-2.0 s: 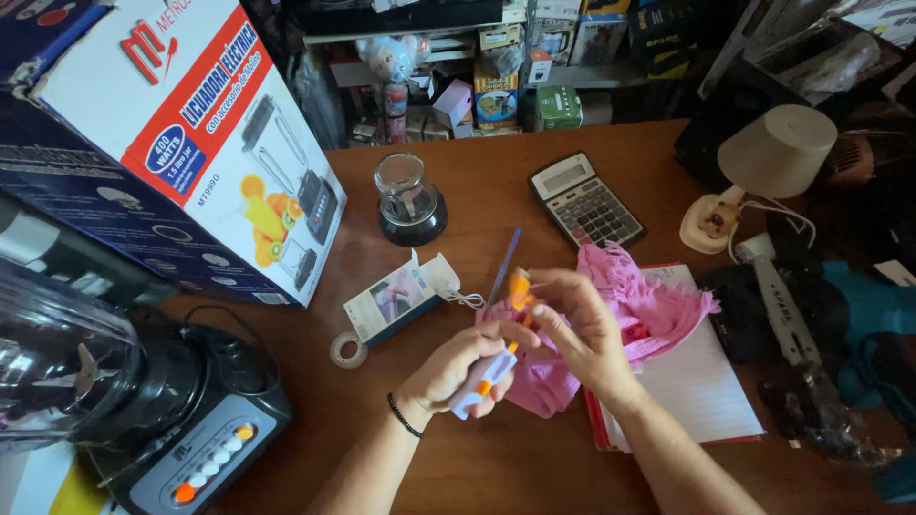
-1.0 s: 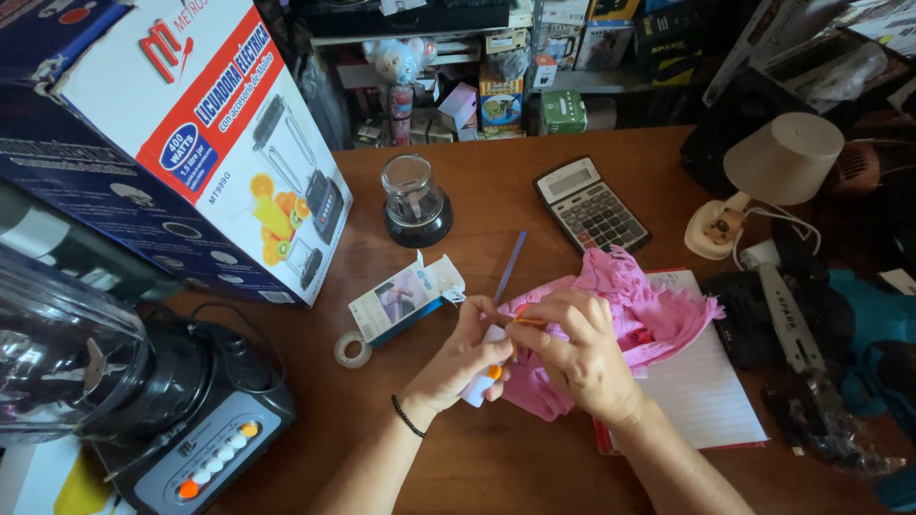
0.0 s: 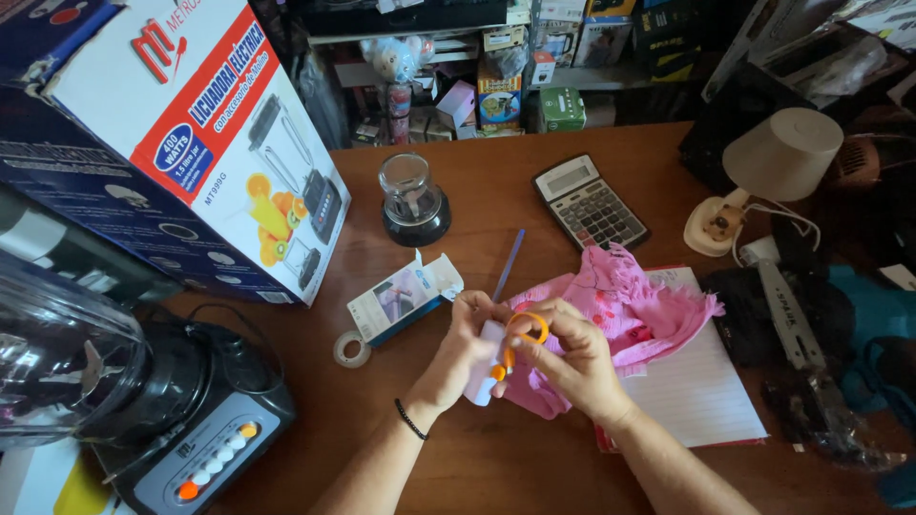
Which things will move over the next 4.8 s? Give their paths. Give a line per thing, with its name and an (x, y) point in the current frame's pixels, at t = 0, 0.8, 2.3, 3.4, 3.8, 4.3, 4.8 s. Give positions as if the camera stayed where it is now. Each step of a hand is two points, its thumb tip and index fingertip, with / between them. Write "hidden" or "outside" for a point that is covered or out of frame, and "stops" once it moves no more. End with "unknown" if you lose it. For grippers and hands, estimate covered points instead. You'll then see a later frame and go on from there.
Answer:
lilac power bank with orange strap: (488, 362) (491, 363) (492, 362) (499, 363) (500, 361) (501, 362) (504, 337)
left hand: (505, 345)/(492, 313) (486, 339)/(492, 310) (506, 357)/(492, 318) (515, 369)/(501, 306) (514, 365)/(503, 304) (521, 369)/(503, 306) (513, 352)/(510, 306)
right hand: (514, 342)/(515, 335) (526, 333)/(527, 321) (516, 342)/(524, 326) (520, 357)/(496, 345) (529, 352)/(497, 330) (518, 359)/(500, 340) (524, 338)/(512, 319)

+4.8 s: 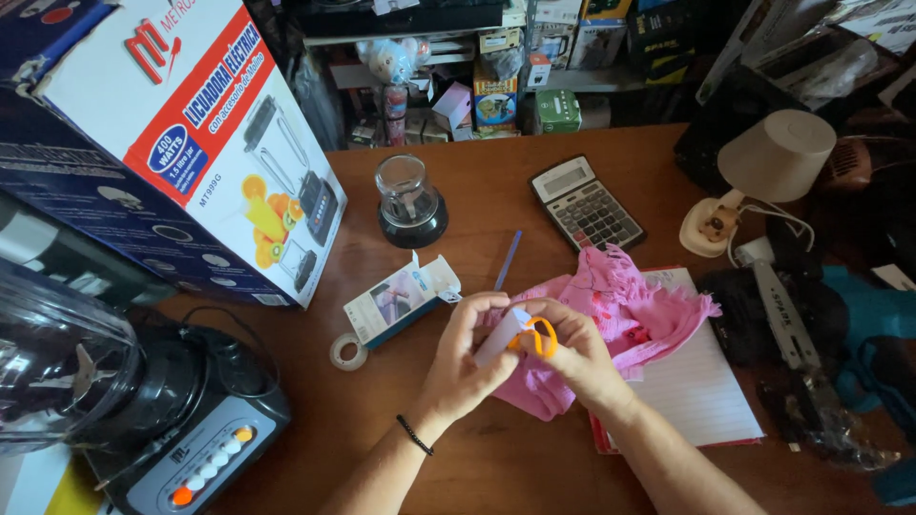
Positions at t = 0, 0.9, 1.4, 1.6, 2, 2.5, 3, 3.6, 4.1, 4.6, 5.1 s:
left hand: (511, 352)/(508, 306) (504, 339)/(510, 309) (498, 330)/(497, 302) (501, 333)/(496, 308) (510, 337)/(499, 311) (510, 342)/(499, 318) (515, 338)/(503, 308) (507, 343)/(497, 305) (506, 340)/(501, 309) (501, 334)/(495, 303) (508, 338)/(497, 297)
right hand: (522, 338)/(510, 319) (521, 327)/(516, 310) (517, 332)/(532, 320) (518, 335)/(528, 324) (524, 340)/(531, 327) (524, 338)/(532, 337) (526, 335)/(537, 331) (520, 342)/(524, 285) (522, 341)/(533, 320) (518, 336)/(519, 316) (530, 334)/(530, 328)

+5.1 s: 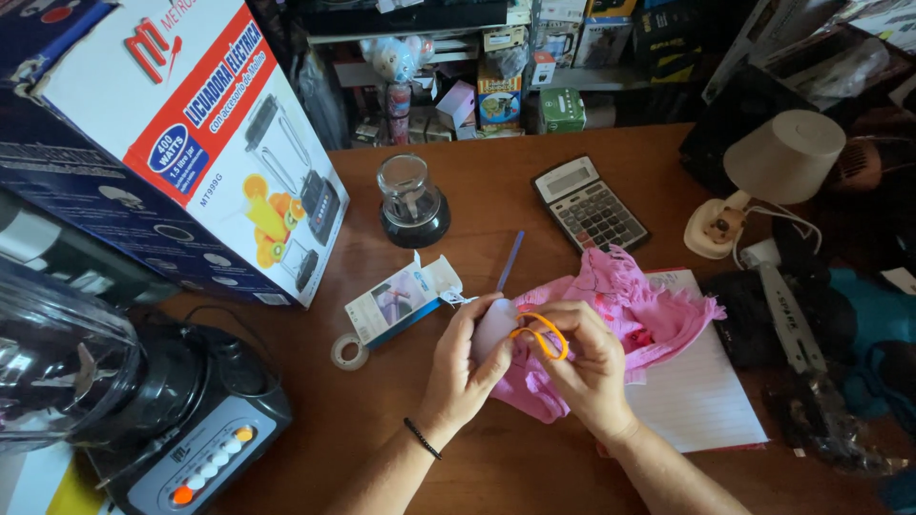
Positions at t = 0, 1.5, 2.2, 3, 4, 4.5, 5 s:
left hand: (510, 341)/(499, 299) (511, 343)/(519, 317) (509, 342)/(522, 325) (515, 344)/(518, 322) (514, 346)/(518, 337) (512, 346)/(522, 342) (510, 348)/(520, 345)

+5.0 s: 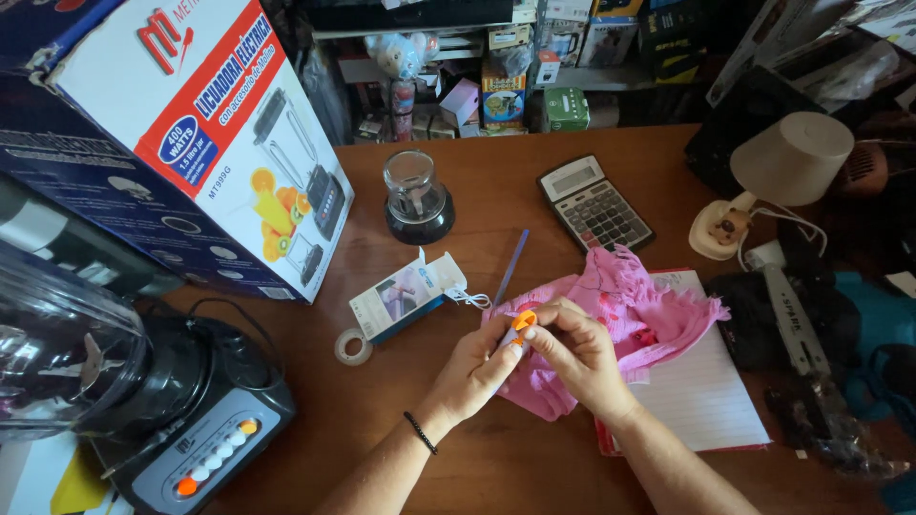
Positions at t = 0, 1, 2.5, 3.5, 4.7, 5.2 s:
lilac power bank with orange strap: (512, 335) (505, 335) (511, 339) (511, 310) (584, 330) (592, 326)
small white and blue product box: (401, 298) (401, 298) (401, 298) (401, 298) (448, 282) (457, 284)
left hand: (515, 344)/(525, 342) (516, 339)/(520, 331) (535, 381)/(496, 285) (503, 324)/(494, 298) (458, 305)/(435, 262) (465, 306)/(428, 262)
right hand: (526, 332)/(525, 331) (526, 333)/(517, 328) (521, 331)/(516, 319) (533, 322)/(548, 270) (595, 302)/(567, 280) (606, 301)/(577, 282)

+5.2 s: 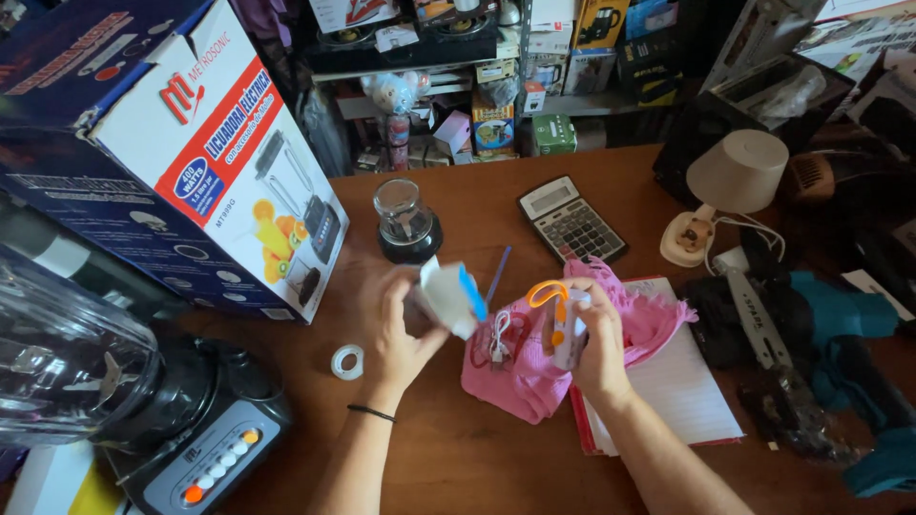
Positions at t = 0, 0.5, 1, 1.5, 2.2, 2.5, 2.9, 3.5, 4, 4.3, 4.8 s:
lilac power bank with orange strap: (568, 329) (611, 307) (616, 304) (608, 307) (571, 319) (543, 330) (535, 330) (521, 360) (509, 341) (502, 345) (491, 339)
small white and blue product box: (444, 298) (397, 310) stops
pink fringed cloth: (544, 355) (561, 330) (533, 316) (457, 300) (537, 344) (507, 358) stops
short coiled white cable: (498, 338) (498, 338) (498, 338) (498, 338) (498, 338) (506, 384) (462, 343) (466, 342) hidden hidden hidden
left hand: (450, 317)/(412, 275) (560, 419)/(542, 335) (463, 325)/(461, 310) (391, 298)/(390, 294) (502, 385)/(487, 352) (492, 388)/(480, 369) (480, 334)/(470, 320) (473, 337)/(485, 310) (531, 381)/(492, 307) (516, 362)/(487, 305) (494, 353)/(486, 302)
right hand: (578, 305)/(553, 289) (636, 281)/(620, 272) (640, 276)/(623, 264) (627, 275)/(611, 265) (582, 291)/(572, 281) (543, 302)/(535, 296) (532, 299)/(529, 288) (508, 333)/(500, 326) (521, 317)/(517, 311) (517, 323)/(519, 316) (500, 344)/(507, 286)

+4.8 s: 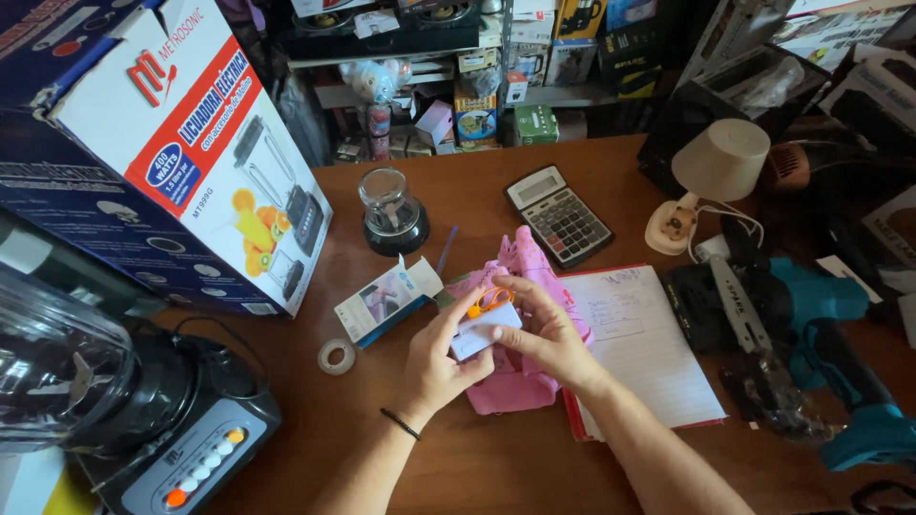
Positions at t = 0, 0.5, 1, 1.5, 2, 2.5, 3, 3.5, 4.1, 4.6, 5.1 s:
lilac power bank with orange strap: (485, 328) (483, 331) (496, 299) (501, 293) (500, 295) (488, 316) hidden hidden hidden (438, 293) (461, 301)
small white and blue product box: (384, 302) (384, 302) (384, 302) (406, 285) (445, 296) (452, 303) (463, 311) (476, 319) (434, 295) (439, 295) (459, 307)
short coiled white cable: hidden hidden (475, 329) (475, 329) (475, 329) hidden hidden hidden (467, 332) (473, 349) (484, 316)
left hand: (489, 342)/(481, 291) (487, 344)/(475, 287) (436, 299)/(391, 256) (412, 312)/(386, 262) (454, 320)/(434, 271) (459, 325)/(450, 286) (465, 328)/(459, 289) (472, 339)/(472, 298) (432, 321)/(417, 268) (441, 316)/(419, 273) (463, 335)/(451, 291)
right hand: (494, 332)/(500, 275) (494, 354)/(493, 293) (500, 324)/(517, 272) (504, 318)/(527, 264) (503, 319)/(531, 266) (485, 337)/(485, 295) (495, 327)/(480, 293) (498, 323)/(487, 311) (487, 333)/(475, 322) (480, 354)/(477, 341) (501, 324)/(499, 314)

